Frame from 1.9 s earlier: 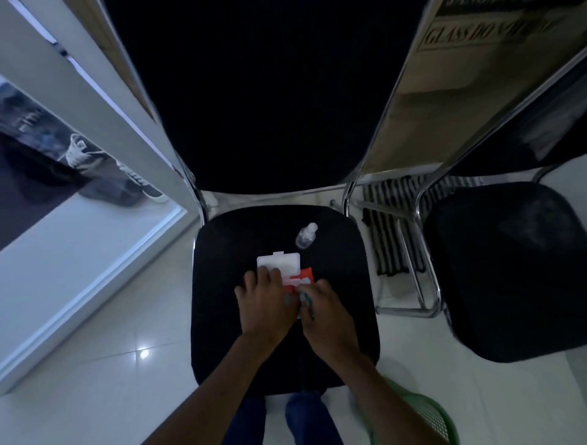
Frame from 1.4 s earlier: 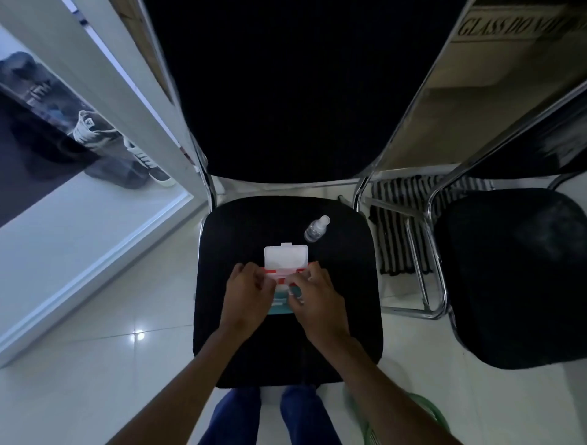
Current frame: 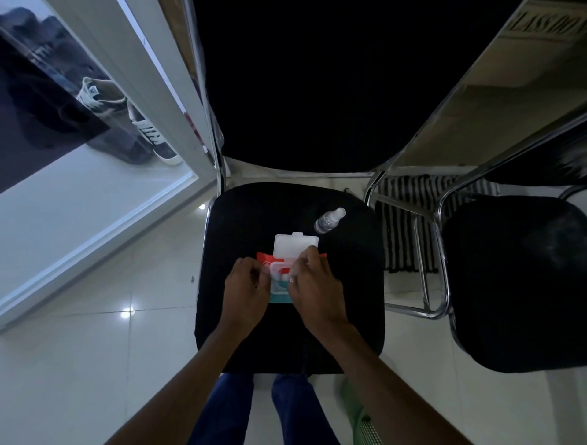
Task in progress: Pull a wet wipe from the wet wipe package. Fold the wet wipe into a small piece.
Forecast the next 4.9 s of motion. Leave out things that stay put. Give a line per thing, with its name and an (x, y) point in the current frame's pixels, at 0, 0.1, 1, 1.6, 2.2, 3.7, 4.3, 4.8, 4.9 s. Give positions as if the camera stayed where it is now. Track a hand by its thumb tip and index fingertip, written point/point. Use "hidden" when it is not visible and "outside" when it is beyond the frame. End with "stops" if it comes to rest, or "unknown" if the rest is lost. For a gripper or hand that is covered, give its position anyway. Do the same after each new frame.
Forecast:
white wet wipe: hidden hidden hidden (292, 275) (298, 267) (326, 268) (339, 244) outside hidden
red and teal wet wipe package: (283, 277) (284, 278) (285, 280) (290, 282) (292, 283) (308, 299) stops
left hand: (267, 267)/(263, 271) (267, 267)/(263, 271) (267, 271)/(265, 274) (278, 276)/(266, 270) (274, 273)/(267, 273) (306, 262)/(316, 280) (314, 227)/(322, 234) outside unknown
right hand: (290, 280)/(300, 267) (292, 282)/(302, 266) (288, 279)/(296, 272) (301, 272)/(303, 271) (316, 262)/(315, 263) (330, 265)/(327, 260) (354, 241)/(350, 251) outside unknown

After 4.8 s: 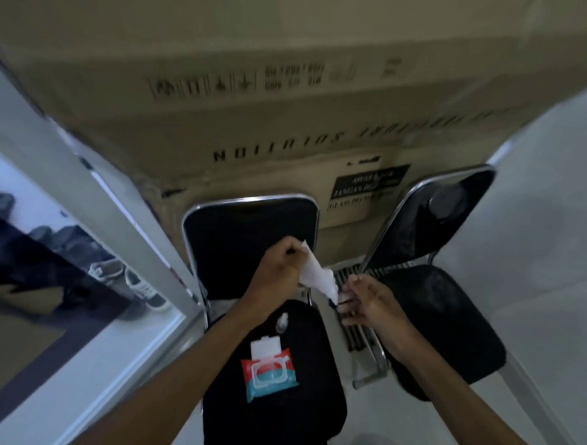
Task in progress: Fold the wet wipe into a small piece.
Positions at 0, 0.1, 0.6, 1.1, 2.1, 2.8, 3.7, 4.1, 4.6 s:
white wet wipe: (317, 275) (332, 254) (458, 43) (536, 22) outside outside outside outside outside
left hand: (302, 251)/(306, 261) (325, 223)/(328, 235) outside (458, 46)/outside outside outside outside outside outside
right hand: (350, 278)/(342, 293) (368, 248)/(356, 263) (518, 3)/(484, 54) outside outside outside outside outside outside

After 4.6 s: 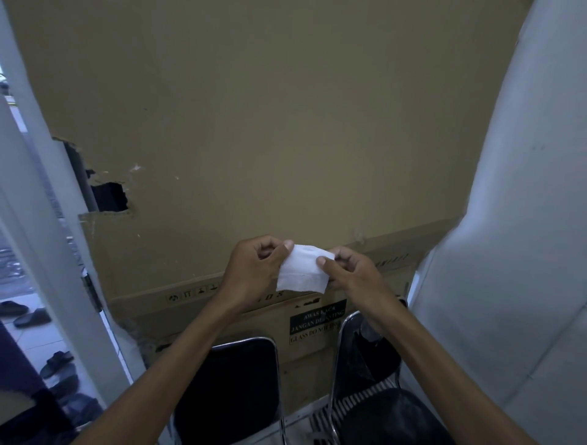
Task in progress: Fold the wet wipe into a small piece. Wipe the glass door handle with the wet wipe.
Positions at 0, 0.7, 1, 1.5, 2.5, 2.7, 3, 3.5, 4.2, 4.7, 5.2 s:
white wet wipe: (304, 269) (299, 270) (298, 264) (283, 266) (191, 305) (168, 321) (133, 342) outside hidden hidden hidden
left hand: (289, 241)/(290, 259) (280, 253)/(266, 247) (287, 271)/(283, 259) (263, 257)/(262, 264) (180, 284)/(184, 285) (157, 295)/(162, 296) (122, 332)/(130, 327) outside unknown
right hand: (319, 257)/(321, 268) (311, 252)/(319, 247) (306, 259)/(304, 252) (297, 258)/(293, 264) (200, 305)/(200, 309) (173, 318)/(177, 324) (141, 325)/(139, 332) outside unknown

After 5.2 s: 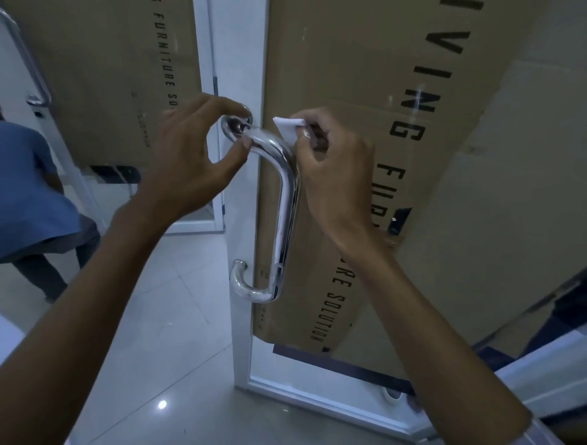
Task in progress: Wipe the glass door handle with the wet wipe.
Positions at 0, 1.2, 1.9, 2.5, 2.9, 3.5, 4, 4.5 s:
white wet wipe: (290, 129) (244, 99) (226, 106) (214, 120) (198, 115) (208, 135) (213, 132) hidden
cardboard-covered glass door with chrome handle: (427, 174) (434, 192) (422, 175) (426, 189) stops
left hand: (252, 138)/(244, 114) (222, 103)/(210, 68) (210, 118)/(213, 75) (194, 110)/(206, 74) (180, 91)/(202, 68) (169, 98)/(213, 109) (179, 98)/(218, 107) (167, 80)/(207, 84)
right hand: (303, 132)/(294, 120) (255, 89)/(252, 91) (229, 100)/(232, 112) (229, 115)/(217, 120) (195, 117)/(218, 143) (189, 140)/(211, 126) (207, 159)/(228, 130) (184, 115)/(215, 136)

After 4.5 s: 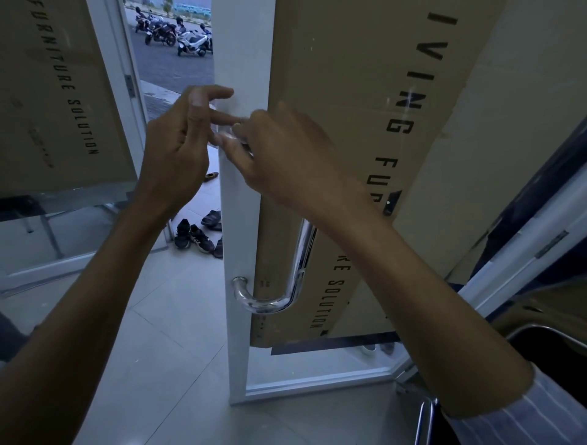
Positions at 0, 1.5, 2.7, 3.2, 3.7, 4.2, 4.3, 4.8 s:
white wet wipe: hidden hidden (260, 141) (264, 141) (277, 144) (273, 136) (267, 139) (230, 133)
left hand: (195, 95)/(226, 95) (189, 102)/(210, 92) (221, 140)/(237, 125) (229, 149)/(250, 124) (237, 158)/(248, 123) (237, 161)/(250, 126) (237, 159)/(248, 124) (223, 137)/(238, 108)
right hand: (224, 130)/(245, 146) (242, 144)/(245, 145) (271, 175)/(268, 136) (281, 174)/(279, 136) (286, 183)/(287, 141) (280, 169)/(286, 130) (268, 172)/(272, 134) (233, 120)/(246, 134)

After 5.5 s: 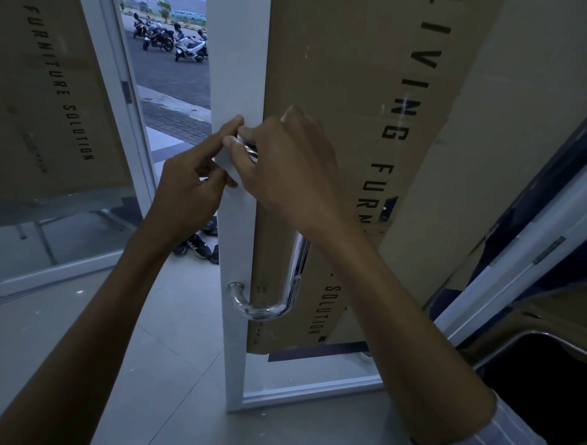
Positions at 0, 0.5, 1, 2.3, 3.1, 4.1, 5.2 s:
white wet wipe: (248, 144) (264, 145) (275, 147) (286, 149) (275, 142) (278, 141) (278, 152)
cardboard-covered glass door with chrome handle: (394, 174) (393, 177) (394, 184) (397, 181) (410, 164) (420, 157) (409, 163)
left hand: (228, 158)/(234, 120) (229, 170)/(234, 120) (228, 170)/(233, 113) (229, 172)/(247, 129) (240, 184)/(248, 133) (230, 179)/(249, 135) (213, 184)/(248, 132)
right hand: (233, 128)/(243, 138) (272, 167)/(275, 135) (281, 179)/(288, 137) (294, 180)/(300, 140) (282, 177)/(285, 137) (287, 178)/(288, 138) (289, 191)/(282, 150)

